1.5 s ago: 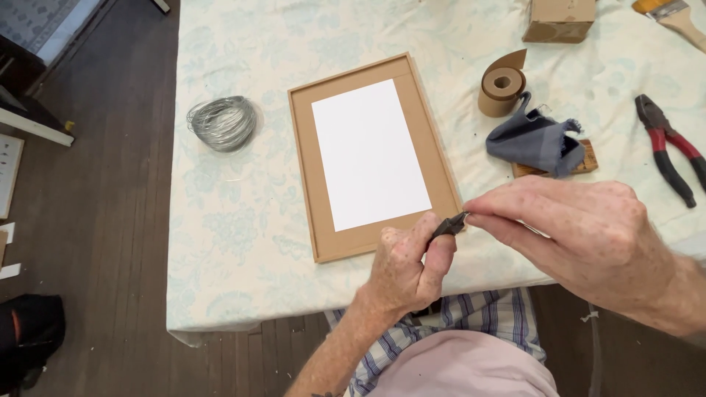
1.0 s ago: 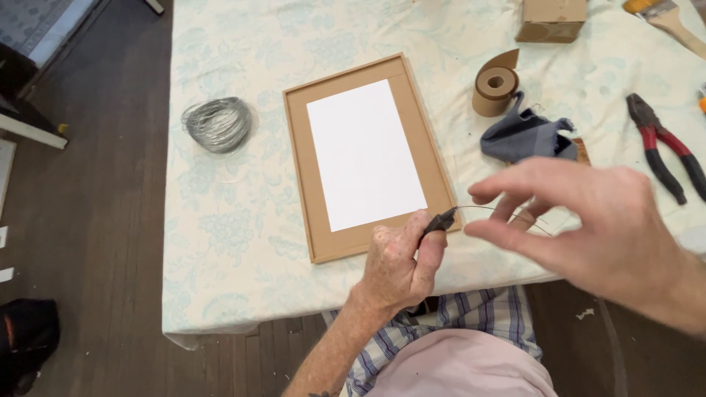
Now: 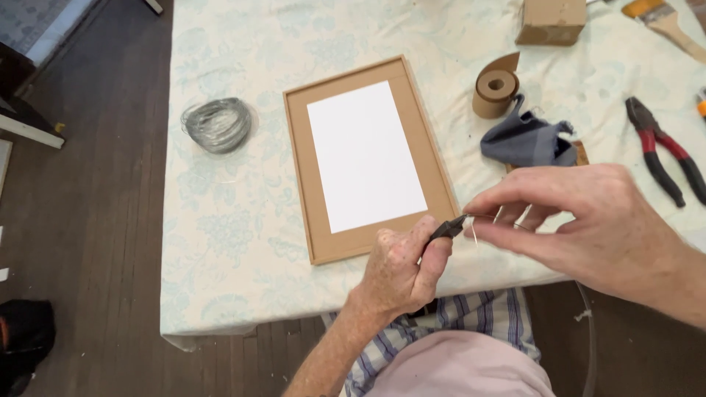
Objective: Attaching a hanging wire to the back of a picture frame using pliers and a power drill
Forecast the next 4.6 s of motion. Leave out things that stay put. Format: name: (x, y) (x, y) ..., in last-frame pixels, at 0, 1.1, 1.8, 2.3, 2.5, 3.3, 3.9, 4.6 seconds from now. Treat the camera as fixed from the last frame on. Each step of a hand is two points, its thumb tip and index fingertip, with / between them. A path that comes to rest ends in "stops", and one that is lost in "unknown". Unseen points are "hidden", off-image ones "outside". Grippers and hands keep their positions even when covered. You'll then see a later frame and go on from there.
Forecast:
small red-handled wire cutters: (445, 230) (444, 230) (446, 231) (447, 234) (450, 234) (439, 240) (465, 259) (473, 231)
cut piece of hanging wire: (518, 226) hidden hidden hidden hidden (565, 193) (525, 196) (416, 157)
left hand: (439, 239)/(437, 249) (440, 241)/(437, 251) (442, 243)/(439, 254) (442, 244)/(439, 256) (444, 244)/(438, 258) (412, 247)/(469, 225) (427, 246)/(421, 253) (425, 220)/(430, 220)
right hand: (474, 240)/(465, 212) (474, 226)/(470, 215) (474, 231)/(477, 213) (478, 223)/(482, 198) (480, 230)/(475, 217) (444, 242)/(420, 239) (457, 274)/(437, 277) (460, 246)/(454, 223)

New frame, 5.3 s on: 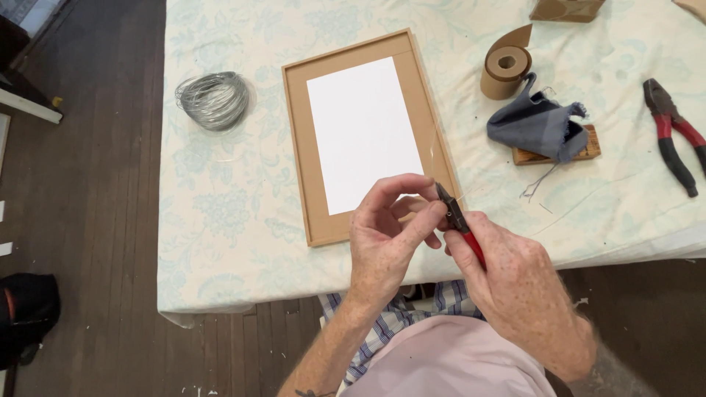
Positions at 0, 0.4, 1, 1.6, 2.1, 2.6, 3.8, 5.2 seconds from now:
small red-handled wire cutters: (459, 221) (457, 221) (459, 227) (472, 232) (513, 233) (552, 234) (616, 196) (659, 197)
cut piece of hanging wire: (432, 138) (427, 120) (414, 136) (414, 134) (393, 122) (435, 177) (489, 155) outside
large red and black pliers: (672, 129) (672, 129) (672, 129) (672, 129) (672, 129) (672, 129) (672, 129) (598, 187)
left hand: (440, 211)/(428, 186) (442, 219)/(432, 189) (443, 224)/(438, 194) (446, 227)/(440, 197) (427, 200)/(430, 191) (455, 238)/(453, 225) (515, 235)/(511, 222) (531, 216)/(534, 192)
right hand: (449, 243)/(450, 232) (451, 247)/(458, 231) (456, 255)/(460, 242) (453, 235)/(457, 244) (472, 248)/(474, 248) (477, 232)/(481, 216) (580, 208)/(592, 209) (538, 173)/(543, 163)

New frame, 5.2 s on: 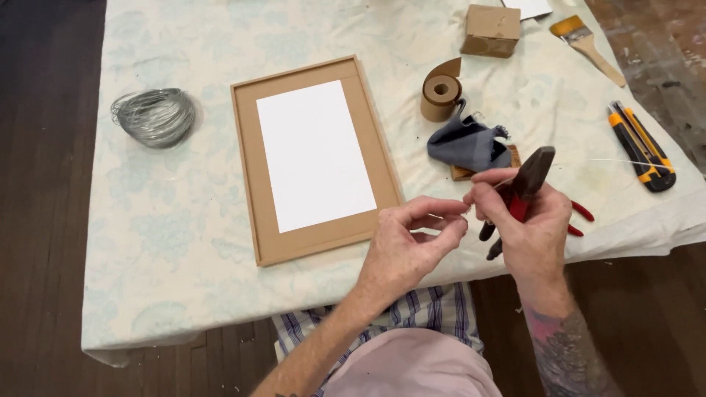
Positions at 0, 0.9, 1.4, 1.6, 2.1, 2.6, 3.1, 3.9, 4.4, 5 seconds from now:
cut piece of hanging wire: (596, 161) (622, 225) (541, 229) (595, 254) (603, 261) (627, 254) (625, 265) (326, 173) stops
large red and black pliers: (518, 198) (469, 260) (492, 209) (490, 215) (495, 225) (502, 237) (502, 243) (565, 103) (574, 122) (574, 122)
left hand: (465, 226)/(466, 204) (477, 213)/(462, 208) (479, 234)/(482, 233) (492, 248)/(493, 244) (487, 252)/(492, 249) (502, 269)/(497, 267) (491, 273)/(498, 274) (267, 192)/(270, 196) (271, 164)/(277, 140) (462, 67)/outside
right hand: (469, 187)/(473, 178) (448, 252)/(441, 265) (471, 193)/(461, 182) (470, 192)/(460, 189) (472, 196)/(464, 202) (465, 190)/(471, 225) (466, 202)/(460, 219) (542, 111)/(579, 120) (489, 53)/(490, 9) (487, 41)/(481, 24)

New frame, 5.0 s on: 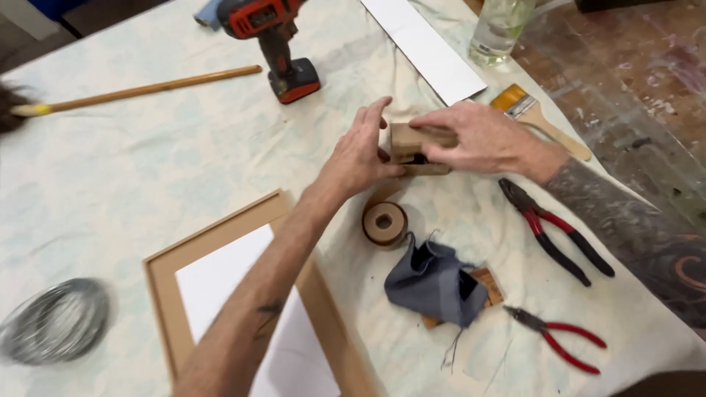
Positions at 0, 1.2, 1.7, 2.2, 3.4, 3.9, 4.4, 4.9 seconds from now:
small cardboard box: (420, 149) (419, 119) (425, 128) (432, 123) (428, 124) (428, 124) hidden hidden
orange and black power drill: (274, 39) (274, 39) (274, 39) (274, 39) (274, 39) (274, 39) (168, 167) outside
pair of small screws: hidden hidden hidden hidden (299, 326) (269, 325) stops
left hand: (405, 176)/(391, 101) (409, 142)/(378, 97) (412, 147)/(391, 113) (407, 112)/(411, 104) outside/(168, 390) outside outside outside
right hand: (424, 152)/(413, 126) (434, 155)/(439, 151) (432, 148)/(433, 147) (435, 124)/(438, 118) (307, 340)/(296, 330) (292, 90)/(324, 42) (277, 289)/(306, 236) outside

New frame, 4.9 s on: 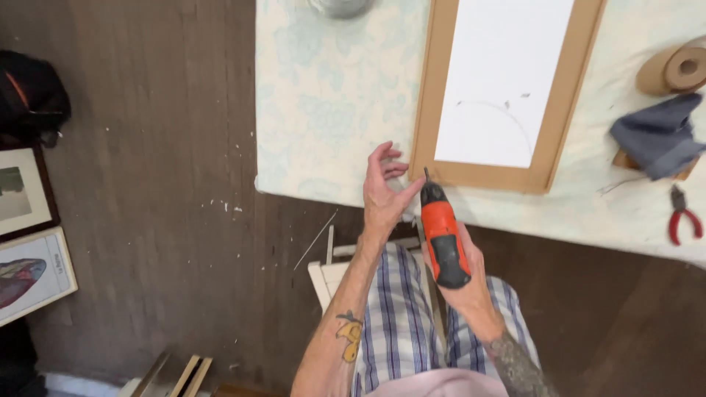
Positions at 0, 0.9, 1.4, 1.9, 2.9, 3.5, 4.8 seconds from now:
orange and black power drill: (443, 234) (420, 197) (422, 192) (422, 187) (409, 145) (413, 142) (558, 245)
left hand: (427, 178)/(389, 140) (420, 160)/(406, 144) (420, 158)/(406, 144) (420, 157)/(405, 142) (453, 168)/(439, 196) (457, 160)/(439, 190) (514, 221)/(521, 208)
right hand: (425, 244)/(437, 225) (415, 237)/(420, 224) (416, 233)/(421, 226) (417, 235)/(421, 229) (462, 211)/(462, 232) (465, 235)/(465, 253) (523, 273)/(526, 269)

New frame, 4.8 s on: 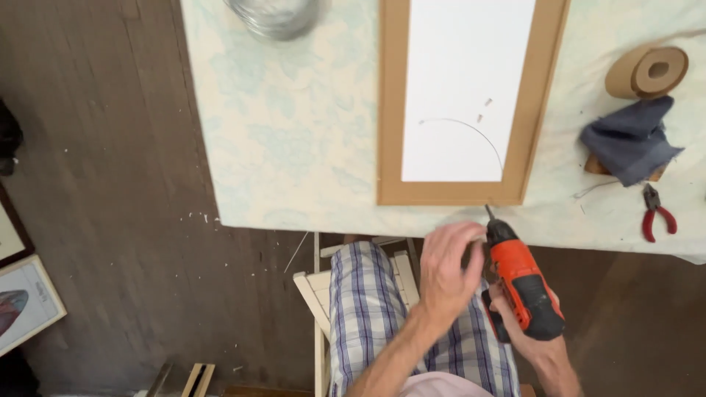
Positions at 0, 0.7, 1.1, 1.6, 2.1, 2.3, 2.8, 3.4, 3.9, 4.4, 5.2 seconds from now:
orange and black power drill: (521, 278) (547, 257) (548, 260) (546, 262) (546, 259) (546, 259) (551, 252) (592, 197) (590, 183) (562, 196) (506, 369)
left hand: (478, 247)/(483, 234) (530, 196)/(513, 207) (535, 190)/(507, 206) (535, 185)/(507, 205) (535, 183)/(505, 205) (537, 183)/(505, 204) (534, 181)/(506, 204) (689, 208)/(647, 247) (670, 197)/(636, 237) (658, 191)/(627, 230) (465, 294)/(484, 298)
right hand: (494, 292)/(497, 286) (526, 270)/(530, 254) (526, 267)/(532, 251) (524, 272)/(532, 257) (525, 273)/(534, 258) (524, 272)/(533, 258) (530, 266)/(537, 250) (559, 275)/(559, 268) (574, 228)/(584, 238) (581, 242)/(571, 259) (504, 371)/(487, 348)

